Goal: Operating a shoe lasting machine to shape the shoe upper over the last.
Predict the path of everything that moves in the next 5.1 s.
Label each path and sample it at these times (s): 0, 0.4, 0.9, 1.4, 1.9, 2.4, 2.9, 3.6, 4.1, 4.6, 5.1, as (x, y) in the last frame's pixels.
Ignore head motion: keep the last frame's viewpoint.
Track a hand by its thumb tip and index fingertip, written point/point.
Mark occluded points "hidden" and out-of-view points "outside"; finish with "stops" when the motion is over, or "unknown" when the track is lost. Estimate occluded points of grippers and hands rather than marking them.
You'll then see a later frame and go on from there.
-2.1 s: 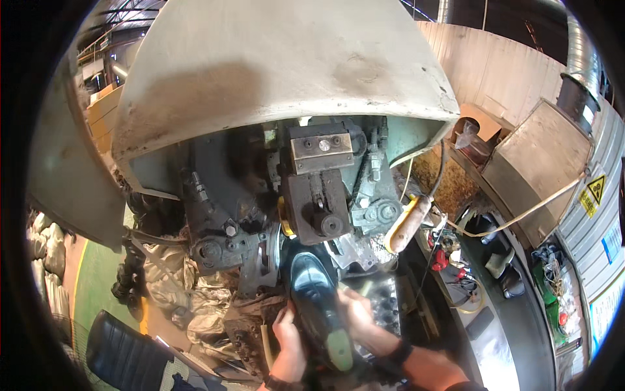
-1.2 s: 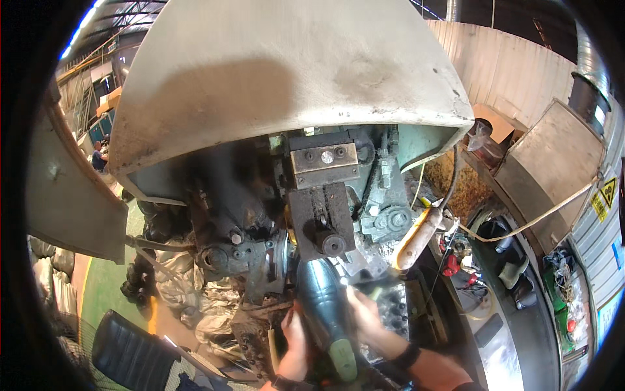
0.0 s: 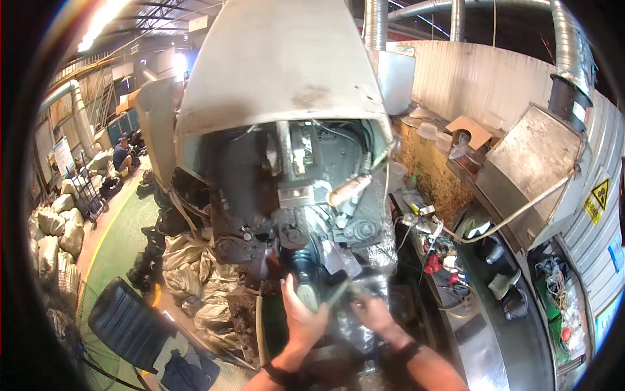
black leather shoe on green last: (304, 274) (299, 271) (300, 275) (299, 276) (301, 276) (307, 287) (308, 281) (322, 342) (435, 385) outside hidden
black leather shoe upper: (515, 303) (515, 303) (515, 303) (515, 303) (515, 303) (515, 303) (515, 303) (515, 303) (515, 303) (515, 303) (516, 328)
left hand: (322, 304)/(287, 276) (318, 303)/(285, 276) (317, 304)/(283, 278) (318, 305)/(283, 279) (319, 306)/(282, 282) (287, 299)/(286, 297) (287, 296)/(289, 297) (296, 325)/(310, 300) (397, 343)/(415, 331) (431, 356)/(431, 351) (441, 350)/(439, 346)
right hand: (352, 306)/(352, 293) (351, 303)/(350, 294) (350, 302)/(349, 295) (352, 302)/(350, 294) (353, 301)/(352, 296) (357, 299)/(356, 295) (297, 330)/(335, 288) (395, 343)/(376, 340) (446, 385)/(424, 382) outside (510, 339)/(506, 355)

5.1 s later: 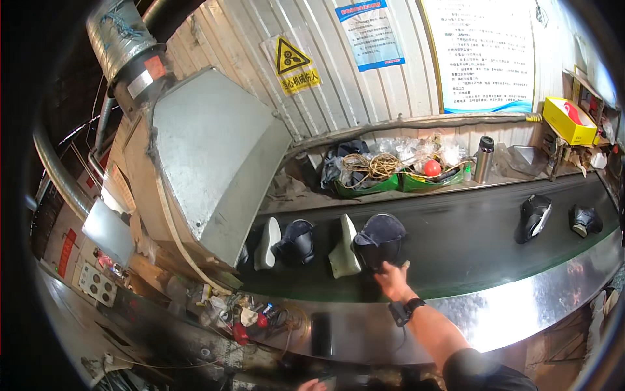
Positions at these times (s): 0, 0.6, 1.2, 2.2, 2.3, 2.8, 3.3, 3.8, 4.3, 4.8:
black leather shoe upper: (381, 241) (450, 319) (451, 334) (401, 341) (399, 338) (405, 348) (390, 359) outside outside outside
pale green shoe last: (345, 249) (351, 248) (363, 262) (420, 377) (416, 368) (422, 380) outside outside hidden outside
left hand: (320, 385)/(319, 379) (363, 278)/(338, 267) (353, 291)/(358, 268) (381, 305)/(379, 307) (380, 297)/(378, 302) (401, 322)/(373, 317) (371, 327)/(366, 327) outside outside outside
right hand: (383, 265)/(407, 265) (490, 348)/(493, 338) (486, 362)/(491, 344) (419, 390)/(423, 378) (410, 383)/(429, 363) outside/(430, 369) (424, 385)/(437, 347) outside outside outside

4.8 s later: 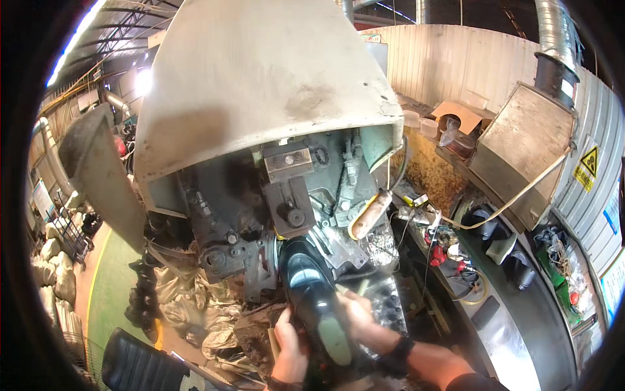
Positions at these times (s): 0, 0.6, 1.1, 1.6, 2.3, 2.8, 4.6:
black leather shoe upper: (311, 291) (313, 294) (313, 294) (315, 294) (316, 293) (316, 293) (324, 300)
left hand: (289, 307)/(301, 302) (291, 307)/(305, 301) (293, 308)/(298, 307) (288, 305)/(297, 306) (237, 344)/(243, 350) (274, 335)/(281, 343) (332, 327)/(294, 309)
right hand: (338, 292)/(331, 288) (337, 295)/(334, 291) (338, 287)/(332, 286) (343, 285)/(336, 288) (419, 291)/(414, 292) (393, 302)/(387, 307) (364, 326)/(358, 316)

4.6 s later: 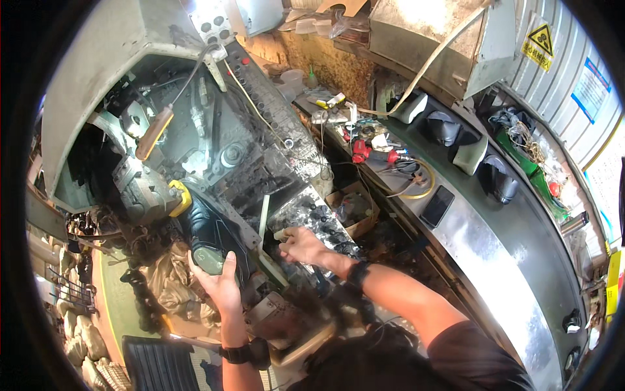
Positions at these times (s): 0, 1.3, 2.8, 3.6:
black leather shoe upper: (207, 230) (188, 237) (531, 283) (572, 308)
pale green shoe last: (209, 259) (198, 266) (546, 283) (575, 290)
black leather shoe upper: (500, 179) (500, 179) (500, 179) (508, 195)
left hand: (229, 255)/(195, 247) (201, 265)/(201, 256) (450, 263)/(447, 249) (417, 241)/(413, 239)
right hand: (282, 247)/(277, 237) (220, 284)/(230, 225) (539, 294)/(537, 289) (516, 215)/(519, 225)

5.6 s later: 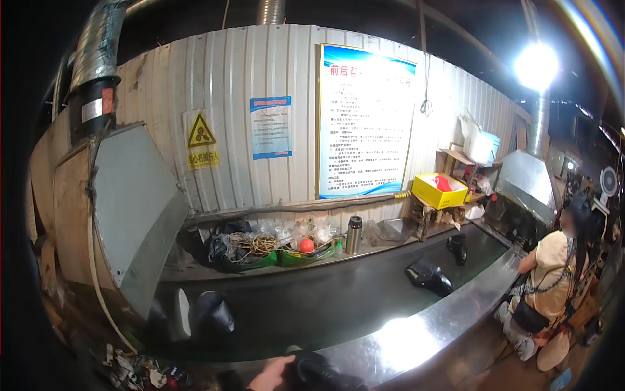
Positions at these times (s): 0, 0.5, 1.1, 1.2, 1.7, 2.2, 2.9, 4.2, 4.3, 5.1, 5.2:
black leather shoe upper: (320, 372) (308, 369) (314, 374) (314, 378) outside hidden hidden hidden hidden hidden hidden
left hand: (291, 352)/(296, 355) (286, 351)/(283, 356) (301, 364)/(284, 362) (296, 365)/(287, 367) (246, 382)/(238, 382) unknown
right hand: outside/(356, 390) outside/(348, 379) outside outside outside unknown

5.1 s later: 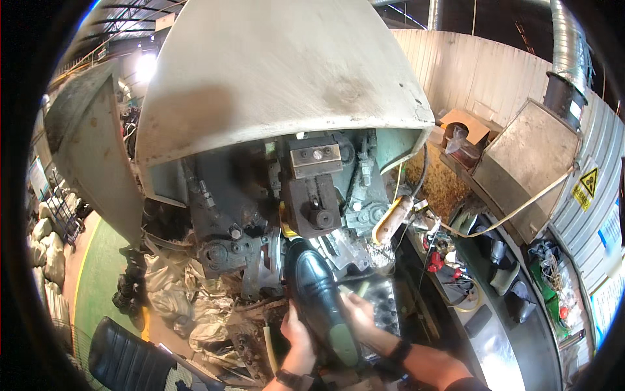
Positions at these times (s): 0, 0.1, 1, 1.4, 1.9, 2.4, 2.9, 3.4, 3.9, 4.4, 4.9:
pale green shoe last: (343, 344) (344, 344) (340, 345) (337, 347) (341, 345) (342, 341) (342, 341) (337, 328) (333, 329) stops
left hand: (290, 301)/(303, 300) (290, 302)/(302, 302) (287, 305)/(295, 310) (286, 301)/(297, 307) (277, 307)/(280, 305) (258, 344)/(251, 335) (291, 335)/(277, 315) (349, 330)/(308, 306) (341, 332)/(304, 306) stops
right hand: (342, 293)/(338, 290) (342, 297)/(341, 290) (341, 295)/(338, 288) (340, 293)/(337, 286) (344, 295)/(339, 292) (351, 312)/(350, 297) (370, 328)/(368, 311) (366, 326)/(362, 313) stops

